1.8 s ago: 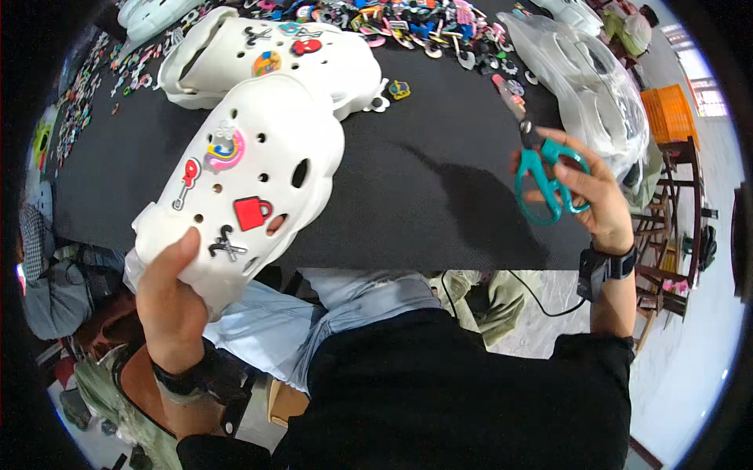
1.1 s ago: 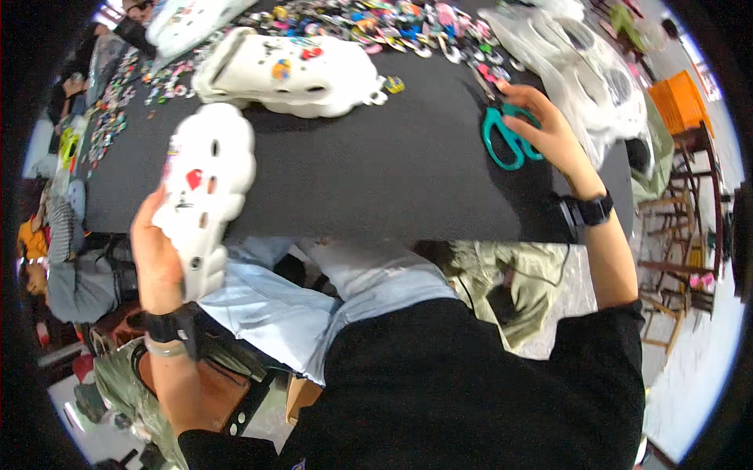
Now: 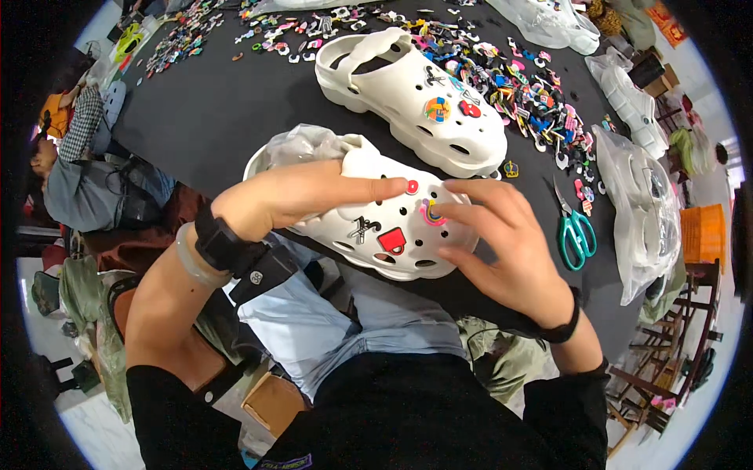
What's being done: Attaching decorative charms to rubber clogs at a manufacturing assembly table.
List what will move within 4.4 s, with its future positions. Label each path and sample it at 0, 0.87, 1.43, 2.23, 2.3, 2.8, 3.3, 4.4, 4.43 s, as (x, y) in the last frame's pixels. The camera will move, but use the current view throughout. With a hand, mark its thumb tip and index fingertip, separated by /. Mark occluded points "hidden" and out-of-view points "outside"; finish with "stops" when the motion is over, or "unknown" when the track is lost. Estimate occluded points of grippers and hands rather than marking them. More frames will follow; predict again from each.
white clog with rainbow, guitar and red bag charms: (367, 211) (371, 213) (365, 213) (368, 212) (369, 212) (340, 204) (272, 174) stops
teal-handled scissors: (573, 228) (573, 228) (573, 228) (573, 228) (573, 228) (573, 228) (573, 228) (404, 318) (371, 322)
crumpled clear plastic bag: (304, 147) (282, 152) (290, 131) (306, 171) (307, 157) (260, 147) (223, 141) (220, 129) (220, 129)
left hand: (399, 186)/(402, 197) (347, 210)/(346, 206) (320, 121)/(325, 183) (313, 232)/(313, 180) (328, 241)/(329, 189) (314, 232)/(316, 186) (238, 183)/(235, 126) (352, 367)/(353, 303) (347, 366)/(344, 299)
right hand: (453, 253)/(448, 209) (435, 235)/(439, 216) (440, 235)/(439, 213) (442, 236)/(443, 213) (443, 235)/(444, 212) (451, 234)/(454, 203) (482, 217)/(483, 187) (427, 371)/(425, 286) (401, 369)/(393, 293)

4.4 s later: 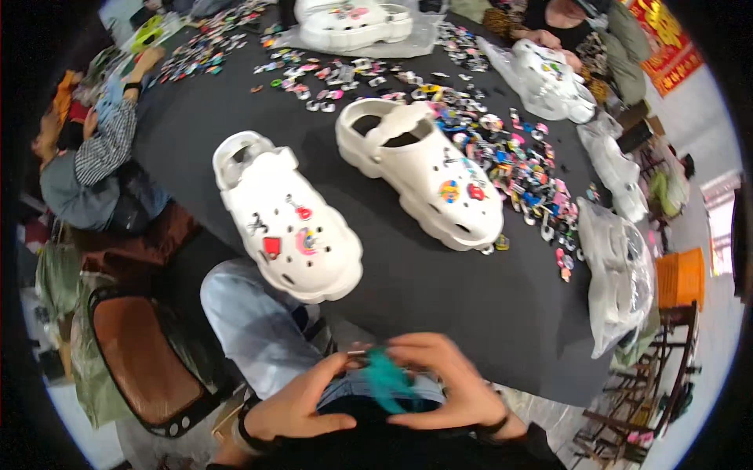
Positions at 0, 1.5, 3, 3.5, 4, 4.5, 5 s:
white clog with rainbow, guitar and red bag charms: (287, 221) (287, 221) (293, 222) (295, 221) (373, 298) (390, 305) (385, 300)
teal-handled scissors: (384, 376) hidden hidden (229, 360) hidden hidden hidden
round yellow and blue charm: (501, 242) (501, 242) (504, 260) (504, 257) (514, 298) (443, 369) (427, 358)
crumpled clear plastic bag: (239, 164) (239, 164) hidden (260, 154) hidden hidden hidden
left hand: (350, 411)/(352, 351) (206, 338)/(199, 335) (267, 212)/(269, 182) (284, 216)/(277, 190) (359, 311)/(356, 289) (392, 333)/(388, 292) (396, 339)/(394, 302)
right hand: (402, 415)/(401, 351) (508, 255)/(508, 244) (496, 274)/(496, 252) (503, 270)/(502, 249) (509, 307)/(507, 290) (448, 377)/(444, 366) (430, 365)/(433, 354)

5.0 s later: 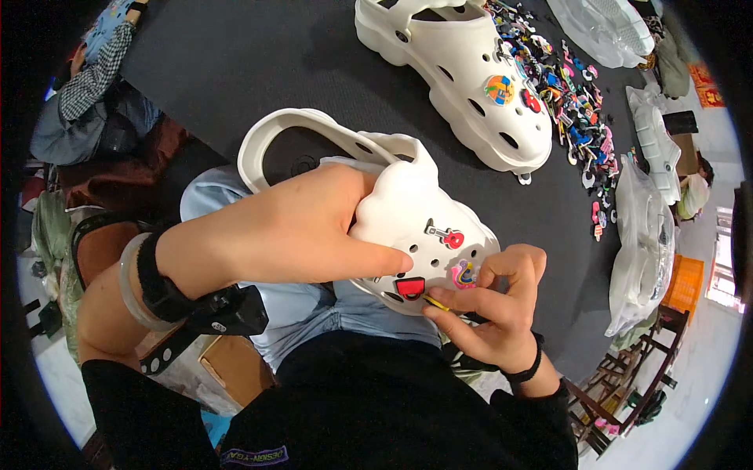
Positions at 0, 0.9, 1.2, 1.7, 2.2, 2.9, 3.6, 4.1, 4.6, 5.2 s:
round yellow and blue charm: (435, 302) (444, 272) (435, 265) (433, 263) (443, 261) (428, 253) (415, 244) (412, 275) (419, 267) (427, 244)
left hand: (400, 274)/(401, 222) (393, 264)/(403, 224) (393, 266)/(406, 225) (394, 265)/(406, 223) (398, 254)/(407, 231) (396, 252)/(403, 219) (392, 253)/(403, 218) (385, 269)/(403, 228) (388, 262)/(412, 227) (399, 254)/(410, 224)
right hand: (436, 309)/(444, 297) (443, 279)/(465, 267) (441, 278)/(462, 262) (431, 271)/(430, 158) (438, 278)/(430, 159) (420, 274)/(431, 158) (426, 264)/(449, 244) (425, 286)/(439, 268) (435, 295)/(423, 280) (443, 267)/(438, 256)

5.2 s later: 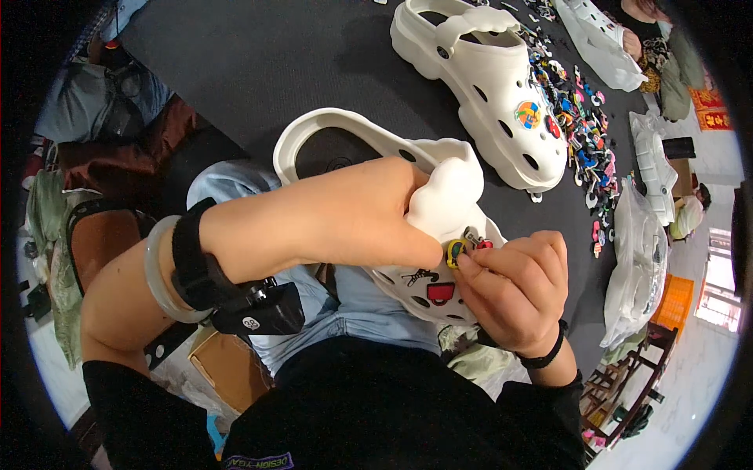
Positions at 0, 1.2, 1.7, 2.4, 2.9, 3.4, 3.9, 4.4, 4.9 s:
white clog with rainbow, guitar and red bag charms: (424, 223) (422, 236) (424, 236) (421, 235) (415, 235) (417, 235) (400, 232) (405, 225) (402, 235)
round yellow and blue charm: (455, 253) (441, 252) (429, 255) (430, 252) (426, 255) (439, 274) (431, 284) (436, 305) (441, 321)
crumpled clear plastic bag: hidden hidden hidden hidden hidden (389, 179) (363, 203) (360, 214) (350, 232)
left hand: (436, 261)/(441, 232) (438, 272)/(424, 235) (438, 274)/(423, 240) (439, 274)/(425, 238) (432, 273)/(422, 237) (440, 288)/(430, 241) (424, 305)/(409, 270) (430, 320)/(417, 280) (424, 330)/(425, 292)
right hand: (467, 275)/(468, 264) (476, 254)/(483, 226) (479, 262)/(488, 238) (472, 248)/(491, 241) (471, 264)/(488, 253) (461, 280)/(474, 271) (455, 297)/(468, 285) (460, 319)/(476, 303) (459, 336)/(475, 324)

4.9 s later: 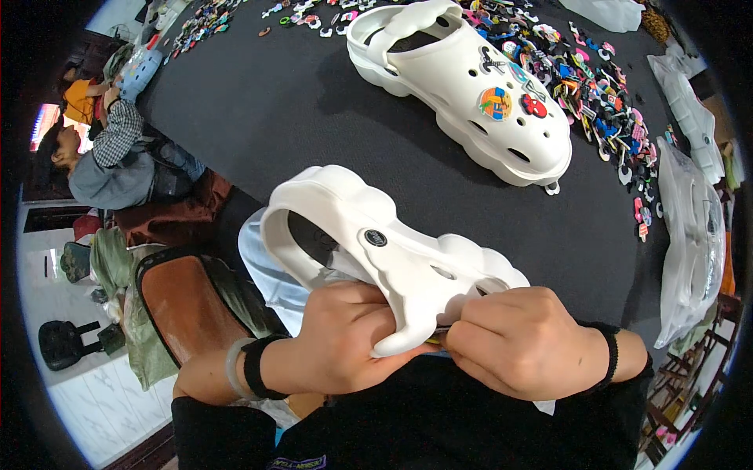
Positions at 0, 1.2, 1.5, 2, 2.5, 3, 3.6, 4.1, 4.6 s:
white clog with rainbow, guitar and red bag charms: (394, 261) (413, 264) (419, 264) (430, 272) (435, 270) (435, 267) (438, 272) (397, 238) (315, 170)
round yellow and blue charm: (435, 341) (441, 302) (447, 295) (433, 290) (428, 282) (427, 277) (444, 288) (373, 229) (302, 156)
crumpled clear plastic bag: (344, 266) (377, 229) (378, 221) (372, 223) (373, 219) (375, 214) hidden hidden hidden
left hand: (425, 349)/(420, 313) (433, 319)/(434, 280) (435, 312)/(431, 277) (429, 303)/(423, 277) (428, 295)/(422, 265) (430, 287)/(424, 255) (437, 317)/(441, 270) (368, 240)/(370, 193) (290, 129)/(301, 127)
right hand: (455, 355)/(465, 344) (467, 307)/(465, 298) (477, 302)/(480, 287) (469, 289)/(452, 210) (472, 292)/(424, 229) (472, 281)/(428, 236) (480, 284)/(436, 227) (476, 223)/(444, 205) (483, 224)/(451, 202)

